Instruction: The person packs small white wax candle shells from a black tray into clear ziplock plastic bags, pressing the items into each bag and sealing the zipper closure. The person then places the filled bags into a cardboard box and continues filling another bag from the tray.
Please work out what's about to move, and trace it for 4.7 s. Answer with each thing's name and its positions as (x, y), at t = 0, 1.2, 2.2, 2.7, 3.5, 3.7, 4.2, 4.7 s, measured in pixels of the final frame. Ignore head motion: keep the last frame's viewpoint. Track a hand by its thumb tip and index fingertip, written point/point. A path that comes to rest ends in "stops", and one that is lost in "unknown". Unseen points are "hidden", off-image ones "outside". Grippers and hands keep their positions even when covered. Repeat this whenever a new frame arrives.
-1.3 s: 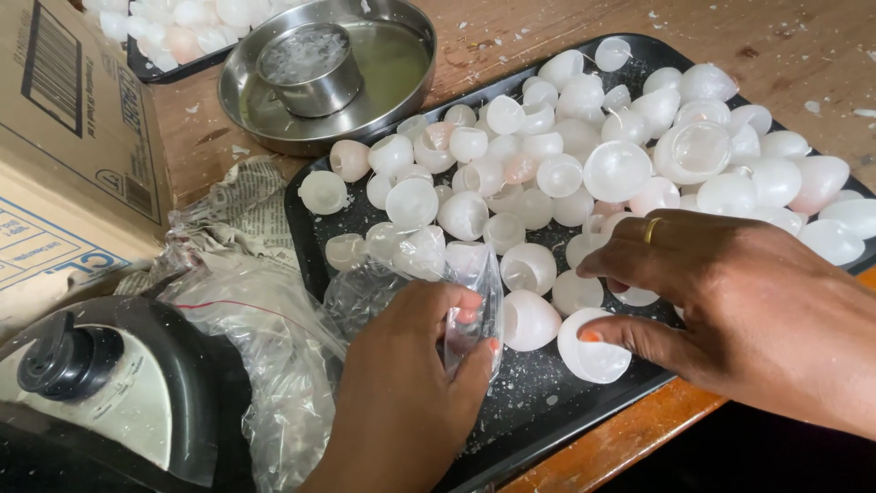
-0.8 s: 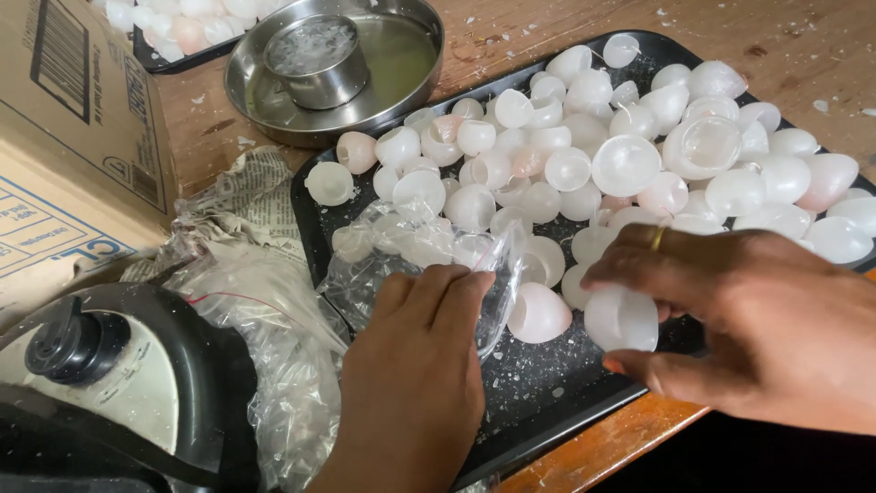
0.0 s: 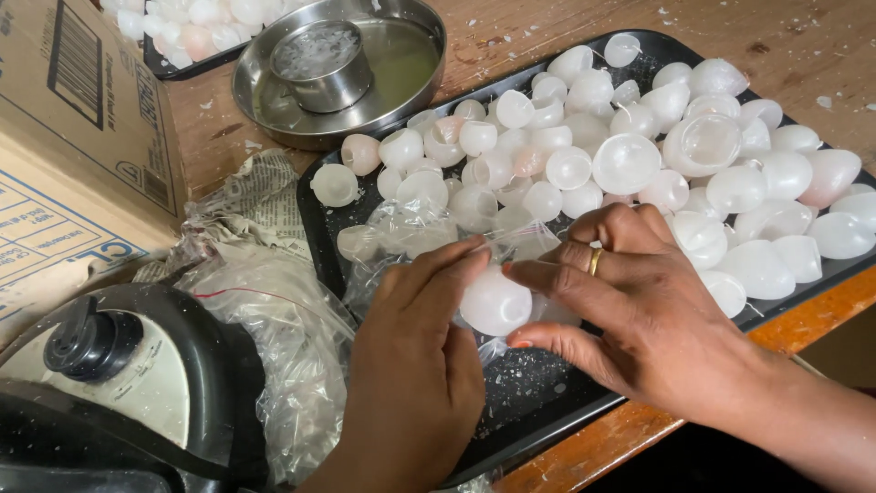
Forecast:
clear ziplock bag: (438, 260) (458, 284) (422, 265) (437, 272) (441, 277) (441, 278) (436, 272) (426, 268)
white wax candle shell: (494, 301) hidden hidden hidden (478, 313) (474, 312) (441, 332) (439, 327)
pale pink wax candle shell: hidden hidden (547, 310) (497, 302) (494, 259) (491, 255) (488, 275) (475, 269)
left hand: (453, 330)/(482, 252) (457, 302)/(471, 229) (452, 327)/(492, 264) (453, 326)/(488, 245) (493, 324)/(484, 234) (477, 323)/(483, 241) (459, 293)/(455, 262) (471, 311)/(443, 277)
right hand: (519, 360)/(517, 278) (520, 400)/(497, 344) (574, 374)/(535, 277) (530, 350)/(508, 273) (530, 320)/(518, 289) (526, 313)/(513, 274) (562, 340)/(515, 306) (557, 345)/(514, 317)

